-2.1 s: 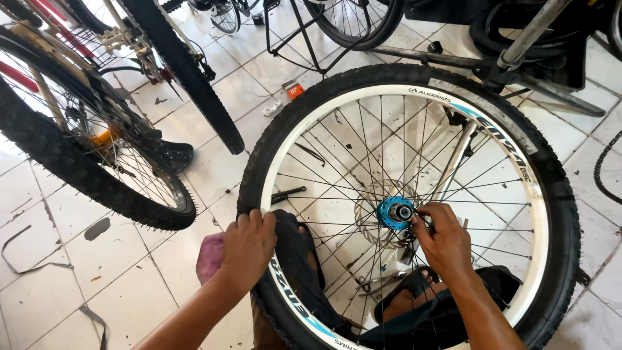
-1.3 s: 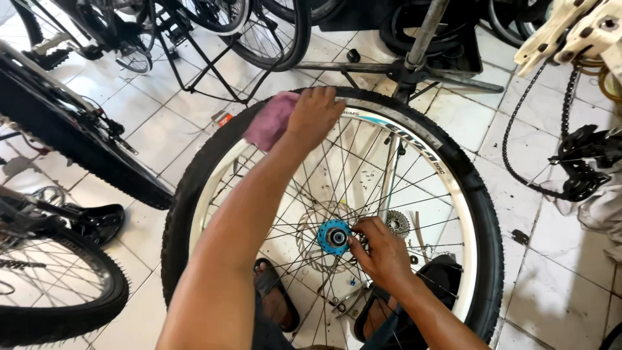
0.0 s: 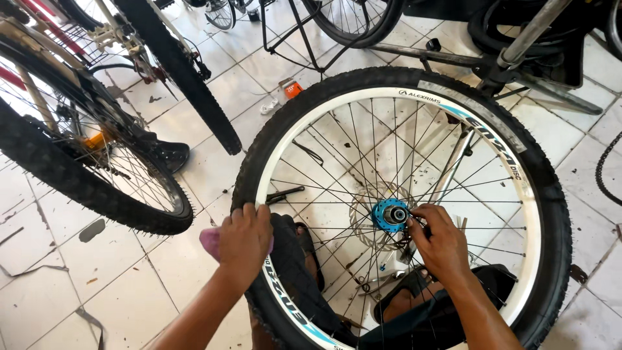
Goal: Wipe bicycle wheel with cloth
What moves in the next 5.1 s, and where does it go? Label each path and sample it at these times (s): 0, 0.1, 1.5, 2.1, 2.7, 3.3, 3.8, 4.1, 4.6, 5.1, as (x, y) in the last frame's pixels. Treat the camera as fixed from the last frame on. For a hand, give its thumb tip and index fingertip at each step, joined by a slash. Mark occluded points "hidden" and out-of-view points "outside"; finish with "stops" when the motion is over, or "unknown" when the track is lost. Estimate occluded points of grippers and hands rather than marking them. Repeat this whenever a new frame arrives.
purple cloth: (213, 242) (212, 256) (401, 298) (430, 292) (482, 307) (478, 319) (539, 332) (513, 333) outside outside
left hand: (265, 222)/(261, 222) (262, 234)/(261, 233) (396, 270)/(407, 266) (418, 300)/(416, 264) (385, 218)/(386, 197) (385, 241)/(375, 232) (386, 240)/(373, 231) stops
right hand: (410, 219)/(413, 214) (410, 222)/(412, 214) (403, 292)/(416, 256) (453, 282)/(451, 276) (517, 282)/(533, 286) (518, 293)/(534, 298) (567, 301)/(589, 297) (504, 309)/(510, 301) (482, 341)/(492, 341) (469, 341)/(477, 342)

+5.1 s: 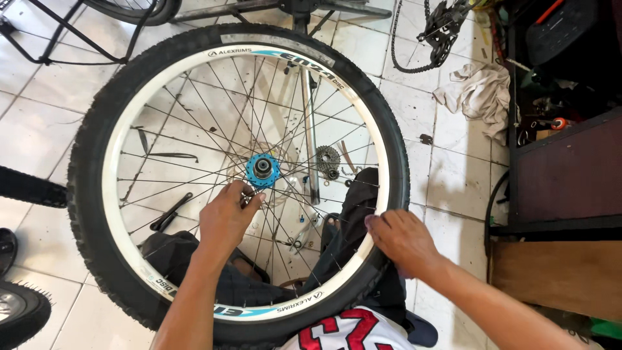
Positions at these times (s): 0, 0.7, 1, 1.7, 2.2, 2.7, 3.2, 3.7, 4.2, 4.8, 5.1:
purple cloth: (370, 255) (339, 264) (343, 247) (333, 240) (331, 229) (337, 198) (327, 172) (364, 132) (337, 127) (356, 128) (307, 150)
left hand: (263, 198)/(250, 197) (253, 186)/(247, 195) (246, 189)/(242, 199) (256, 198)/(245, 201) (272, 192)/(259, 195) (269, 191)/(260, 192) (264, 192)/(256, 195) (261, 198)/(251, 202) stops
right hand: (369, 233)/(374, 229) (303, 234)/(310, 224) (319, 216)/(325, 208) (321, 218)/(325, 210) (298, 201)/(295, 189) (317, 177)/(317, 165) (297, 143)/(292, 132) (353, 97)/(355, 81) (307, 96)/(304, 93) (336, 96)/(340, 88) (298, 139)/(302, 132)

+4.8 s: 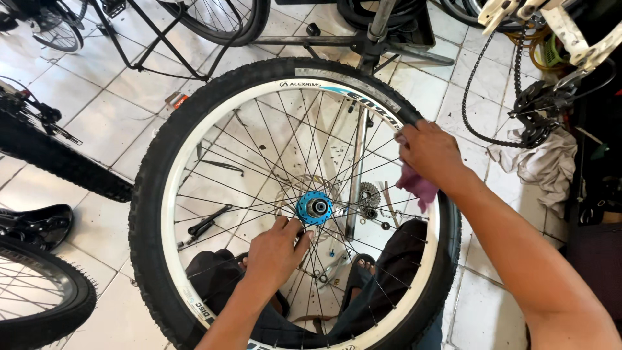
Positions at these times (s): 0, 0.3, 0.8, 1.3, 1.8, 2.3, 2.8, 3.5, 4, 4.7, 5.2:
bicycle wheel with white rim and blue hub: (307, 211) (307, 211) (307, 212) (306, 209) (311, 209) (312, 209) (311, 220) (313, 221) (321, 219) (317, 214) (329, 211)
purple cloth: (416, 181) (361, 193) (357, 193) (405, 226) (378, 236) (406, 247) (399, 245) (402, 251) (406, 249) (407, 244) (425, 244)
left hand: (311, 235)/(299, 237) (311, 234)/(298, 236) (312, 234)/(298, 234) (310, 232)/(298, 232) (312, 232)/(300, 231) (310, 230)/(298, 231) (305, 227)/(296, 227) (308, 227)/(298, 226) (174, 211)/(139, 197) (168, 212)/(170, 215) (174, 235)/(166, 234)
right hand: (401, 146)/(406, 138) (355, 181)/(359, 174) (354, 184)/(358, 174) (401, 217)/(404, 210) (370, 225)/(379, 215) (399, 234)/(407, 229) (393, 234)/(401, 225) (393, 238)/(401, 230) (399, 236)/(408, 234) (400, 228)/(405, 219) (418, 227)/(421, 224)

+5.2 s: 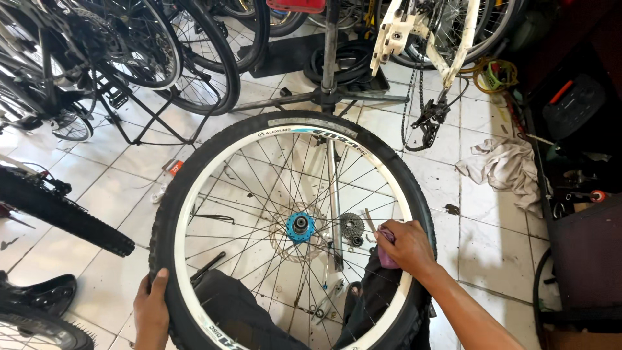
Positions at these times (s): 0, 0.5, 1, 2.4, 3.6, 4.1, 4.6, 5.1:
bicycle wheel with white rim and blue hub: (296, 231) (297, 239) (295, 241) (290, 235) (291, 232) (287, 232) (275, 235) (285, 232)
purple cloth: (387, 249) (380, 249) (378, 248) (313, 233) (341, 237) (325, 246) (306, 258) (255, 221)
left hand: (162, 270)/(157, 274) (168, 270)/(169, 273) (288, 241)/(281, 217) (273, 224)/(274, 218) (279, 220)/(279, 218) (273, 219)/(273, 215) (303, 246)/(301, 243) (266, 228)/(253, 221)
right hand: (377, 234)/(381, 233) (370, 235)/(376, 232) (364, 236)/(373, 230) (307, 222)/(309, 211) (302, 247)/(299, 239) (295, 241)/(294, 236) (314, 234)/(302, 231) (302, 244)/(305, 236)

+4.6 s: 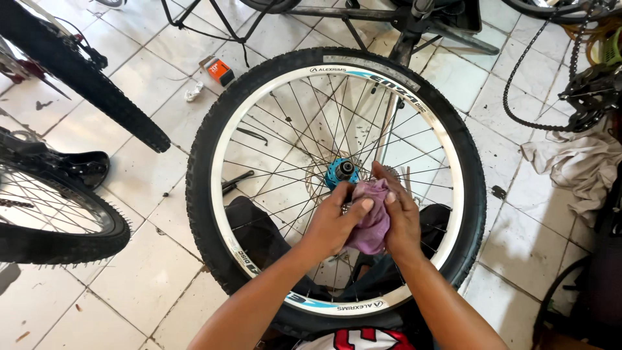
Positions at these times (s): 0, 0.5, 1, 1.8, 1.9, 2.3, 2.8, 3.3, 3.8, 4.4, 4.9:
purple cloth: (370, 216) (316, 158) (293, 193) (267, 209) (269, 214) (269, 196) (288, 203) (259, 219) (241, 223) (218, 231) (245, 229)
left hand: (373, 204)/(364, 196) (327, 169)/(313, 157) (322, 172)/(327, 162) (323, 200)/(322, 196) (316, 201)/(313, 195) (297, 179)/(300, 172) (307, 171)/(310, 166) (267, 180)/(268, 172) (245, 186)/(245, 181) (235, 195)/(232, 196) (302, 204)/(303, 199)
right hand: (388, 193)/(372, 185) (358, 195)/(362, 186) (353, 201)/(356, 191) (348, 202)/(351, 194) stops

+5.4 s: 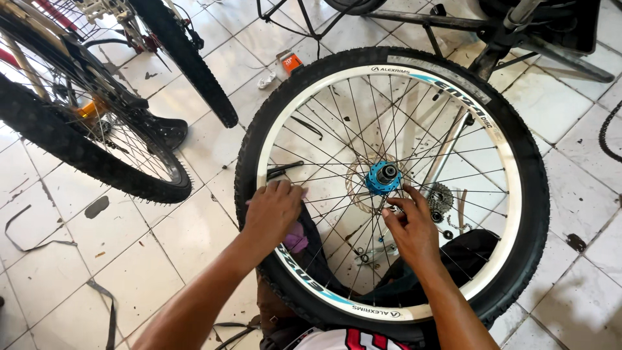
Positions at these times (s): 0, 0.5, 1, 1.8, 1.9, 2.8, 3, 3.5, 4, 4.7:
purple cloth: (294, 234) (280, 232) (267, 229) (373, 245) (378, 242) (409, 274) (405, 273) (377, 277) (401, 330) (471, 318)
left hand: (304, 204)/(299, 201) (300, 248)/(299, 251) (317, 238)/(318, 235) (376, 221)/(372, 213) (377, 216)/(373, 208) (354, 201)/(351, 202) (352, 202)/(350, 203) stops
right hand: (384, 211)/(389, 203) (386, 212)/(391, 204) (385, 212)/(390, 204) (376, 234)/(381, 212) (381, 229)/(386, 214) (346, 269)/(350, 264) (344, 264)/(351, 263) (373, 248)/(375, 237) (377, 305)/(372, 300) (470, 279)/(475, 277)

